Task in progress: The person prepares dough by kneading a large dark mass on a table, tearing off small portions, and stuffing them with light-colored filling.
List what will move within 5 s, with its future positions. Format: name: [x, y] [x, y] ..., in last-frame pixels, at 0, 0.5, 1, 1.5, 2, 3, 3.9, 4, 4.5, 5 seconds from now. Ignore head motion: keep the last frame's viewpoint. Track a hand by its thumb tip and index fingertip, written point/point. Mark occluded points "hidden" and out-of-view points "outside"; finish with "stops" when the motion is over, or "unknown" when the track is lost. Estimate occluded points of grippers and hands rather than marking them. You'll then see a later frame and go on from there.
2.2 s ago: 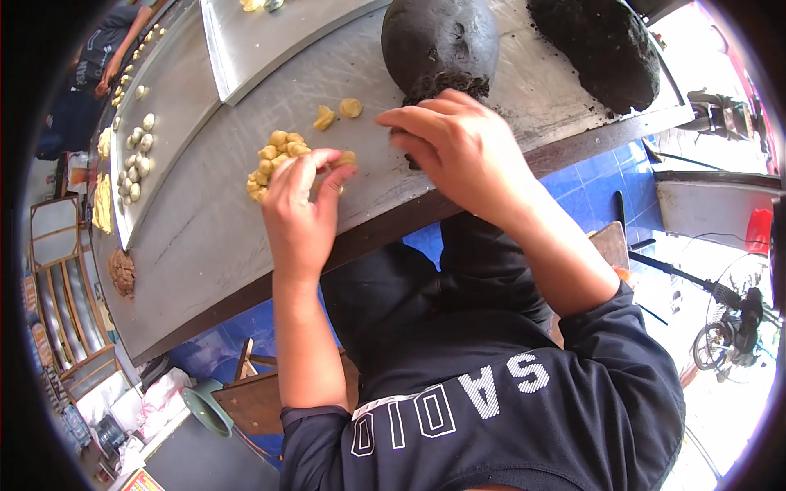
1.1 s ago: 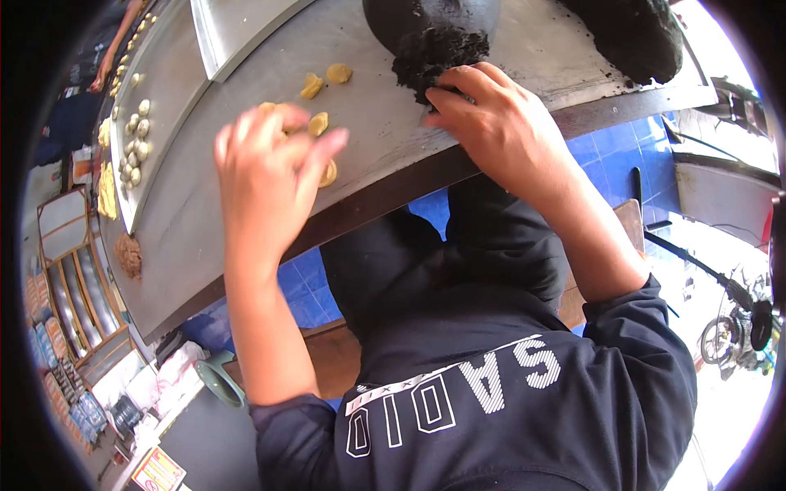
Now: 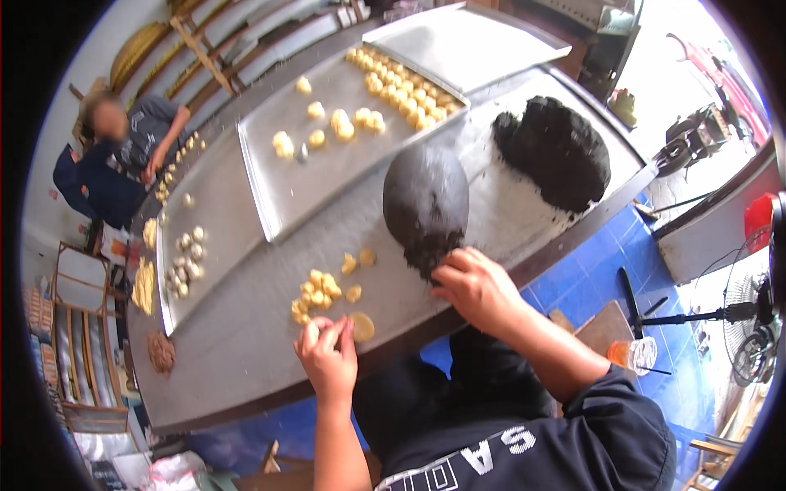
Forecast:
yellow dough piece: [361, 327] [360, 323] [373, 304] [381, 289] [373, 317] [376, 318] [387, 338] [379, 330] [374, 322] [354, 307]
small lump of dark paste: hidden hidden [423, 276] [390, 294] [378, 323] [376, 318] [389, 339] [379, 331] [374, 322] hidden
left hand: [352, 325]/[344, 318] [354, 319]/[349, 322] [365, 296]/[360, 283] [372, 298]/[371, 277] [407, 321]/[383, 309] [359, 300]/[382, 307] [417, 340]/[395, 332] [407, 326]/[385, 321] [409, 319]/[387, 322] [381, 301]/[364, 314]
right hand: [437, 295]/[445, 283] [439, 299]/[442, 281] [429, 299]/[431, 286] [401, 312]/[391, 291] [402, 339]/[390, 328] [425, 288]/[421, 281] [398, 327]/[393, 302] [398, 325]/[401, 300] [446, 290]/[439, 278] [435, 296]/[433, 286]

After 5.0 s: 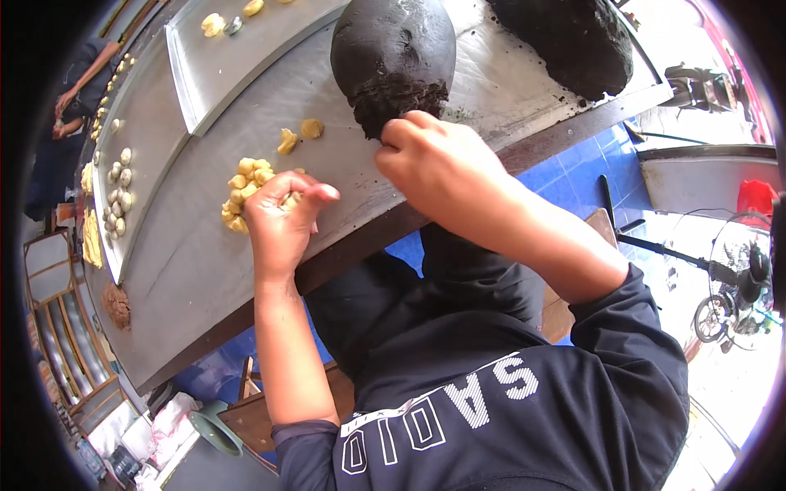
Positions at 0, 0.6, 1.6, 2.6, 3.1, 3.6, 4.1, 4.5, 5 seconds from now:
yellow dough piece: [291, 200] [316, 212] [316, 233] [269, 15] stops
yellow dough piece: [293, 179] [293, 179] [293, 179] [293, 179] [301, 219] [309, 224] [318, 230] [310, 222] [324, 192]
small lump of dark paste: hidden hidden [377, 165] [401, 156] [412, 152] [396, 159] [380, 166] [366, 173] [380, 173]
left hand: [328, 188]/[308, 207] [311, 205]/[300, 170] [317, 246]/[300, 221] [251, 169]/[239, 154] [314, 232]/[298, 210] [343, 109]/[319, 133] [313, 121]/[313, 124] [297, 217]/[291, 220] [292, 192]/[293, 171]
right hand: [403, 176]/[399, 163] [408, 163]/[398, 153] [388, 177]/[376, 164] [402, 166]/[399, 156] [416, 178]/[408, 163] [398, 166]/[405, 155] [397, 164]/[394, 156] [392, 179]/[374, 171] [407, 190]/[386, 176]

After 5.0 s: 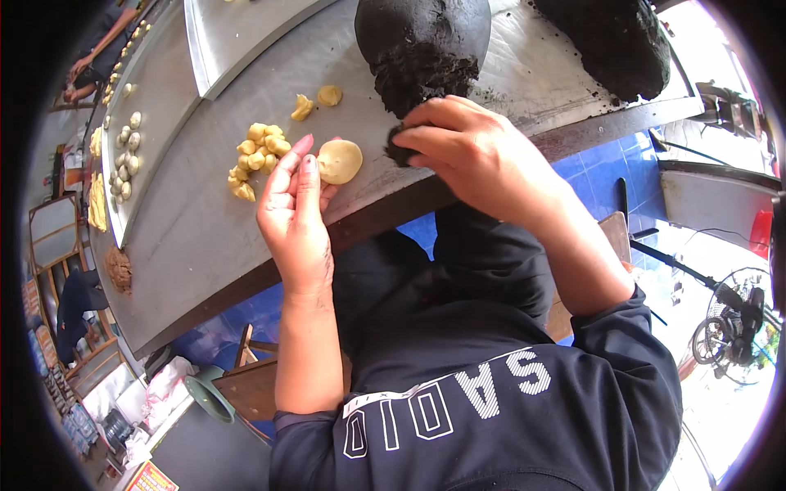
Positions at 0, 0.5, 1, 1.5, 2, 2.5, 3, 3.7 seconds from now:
yellow dough piece: [339, 161] [326, 186] [350, 217] [344, 206] [348, 213] [313, 192] [328, 198] [341, 174]
small lump of dark paste: [400, 146] [339, 186] [345, 215] [344, 201] [350, 209] hidden hidden hidden
left hand: [305, 158]/[308, 138] [359, 184]/[346, 166] [404, 228]/[363, 181] [402, 227]/[362, 192] [390, 213]/[359, 196] [372, 193]/[349, 196] [329, 169]/[329, 194] [344, 181]/[345, 145]
right hand: [427, 168]/[407, 150] [370, 210]/[354, 182] [352, 195]/[333, 163] [375, 195]/[362, 147] [371, 190]/[360, 160] [404, 128]/[411, 117] [459, 120]/[437, 81] [447, 124]/[433, 110]

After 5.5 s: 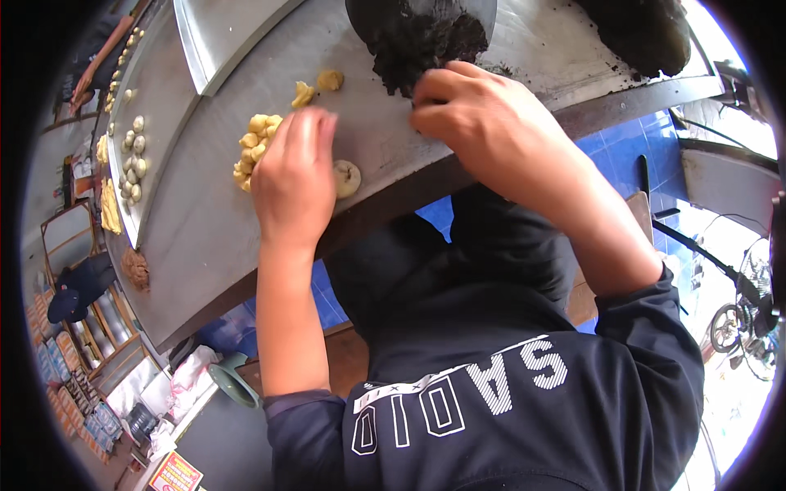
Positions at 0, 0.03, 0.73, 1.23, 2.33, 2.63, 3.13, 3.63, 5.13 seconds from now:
yellow dough piece: [302, 95] [302, 95] [293, 125] [313, 174] [327, 186] [316, 181] [314, 181] [313, 131] [272, 199]
small lump of dark paste: hidden hidden [480, 92] [425, 111] hidden hidden hidden [332, 135] [276, 195]
left hand: [337, 134]/[329, 137] [336, 139]/[324, 140] [297, 127]/[292, 114] [315, 177]/[305, 160] [331, 68]/[323, 83] [269, 104]/[295, 107] [297, 175]/[287, 156] [296, 157]/[284, 115] [245, 175]/[278, 179]
right hand: [446, 131]/[429, 121] [452, 136]/[433, 128] [500, 111]/[485, 83] [436, 130]/[430, 97] [433, 127]/[427, 114] [427, 129]/[430, 115] [427, 140]/[418, 134] [352, 160]/[344, 131] [378, 140]/[376, 134]

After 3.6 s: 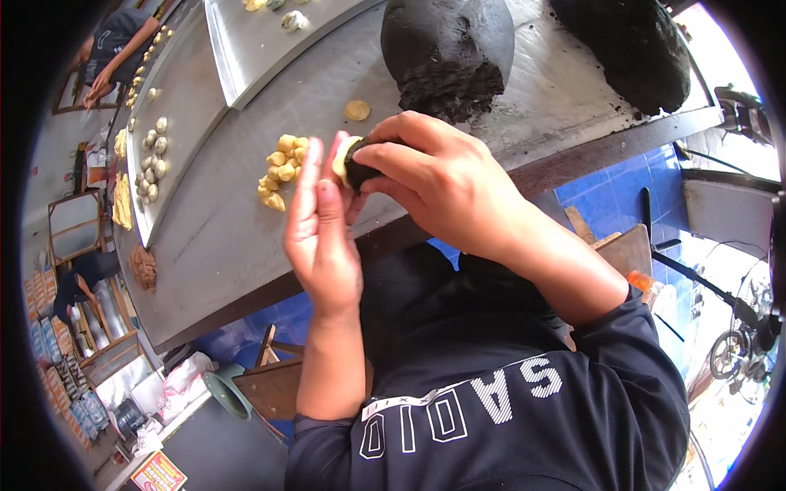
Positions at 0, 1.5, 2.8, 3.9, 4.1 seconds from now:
yellow dough piece: [344, 160] [299, 217] [321, 256] [263, 309] [269, 299]
small lump of dark paste: [361, 164] [302, 214] hidden hidden hidden
left hand: [326, 181]/[315, 140] [273, 192]/[303, 199] [368, 247]/[343, 241] [242, 311]/[248, 303] [245, 296]/[251, 288]
right hand: [377, 189]/[373, 163] [400, 172]/[398, 166] [396, 203]/[379, 161] [429, 154]/[428, 139] [456, 155]/[473, 146]

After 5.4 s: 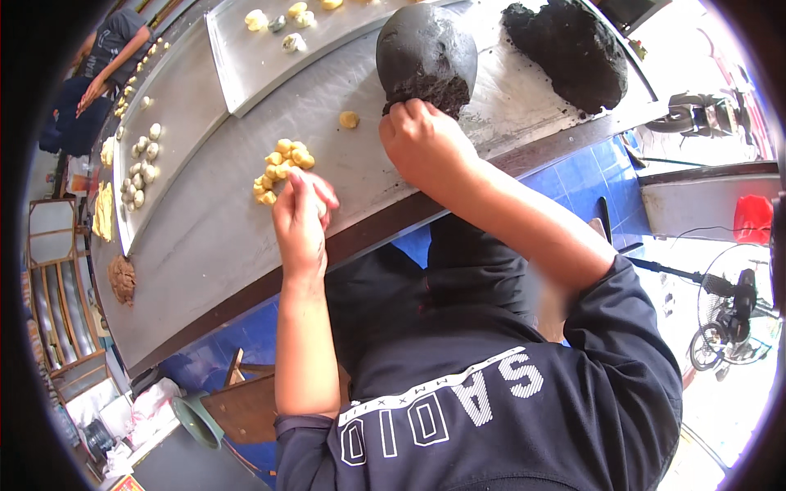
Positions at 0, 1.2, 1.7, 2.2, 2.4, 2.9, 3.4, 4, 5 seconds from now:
yellow dough piece: hidden [345, 201] [346, 213] [347, 208] [345, 209] [327, 195] [336, 194] [252, 28] [252, 28]
yellow dough piece: [349, 119] [349, 119] [349, 119] [349, 119] [349, 119] [349, 119] [349, 119] [342, 133] [339, 173]
small lump of dark paste: hidden [427, 152] [426, 134] [416, 137] [413, 138] [403, 141] [425, 148] [417, 133] [437, 140]
left hand: [293, 172]/[325, 195] [343, 203]/[330, 156] [347, 214]/[338, 179] [334, 208]/[333, 203] [333, 196]/[328, 192] [338, 225]/[310, 187] [346, 204]/[328, 161] [350, 148]/[343, 131] [402, 124]/[384, 134]
right hand: [405, 144]/[401, 130] [431, 155]/[428, 149] [440, 144]/[426, 132] [425, 143]/[424, 141] [433, 163]/[422, 154] [417, 159]/[399, 143] [426, 165]/[423, 150] [425, 156]/[423, 147] [446, 146]/[451, 138]

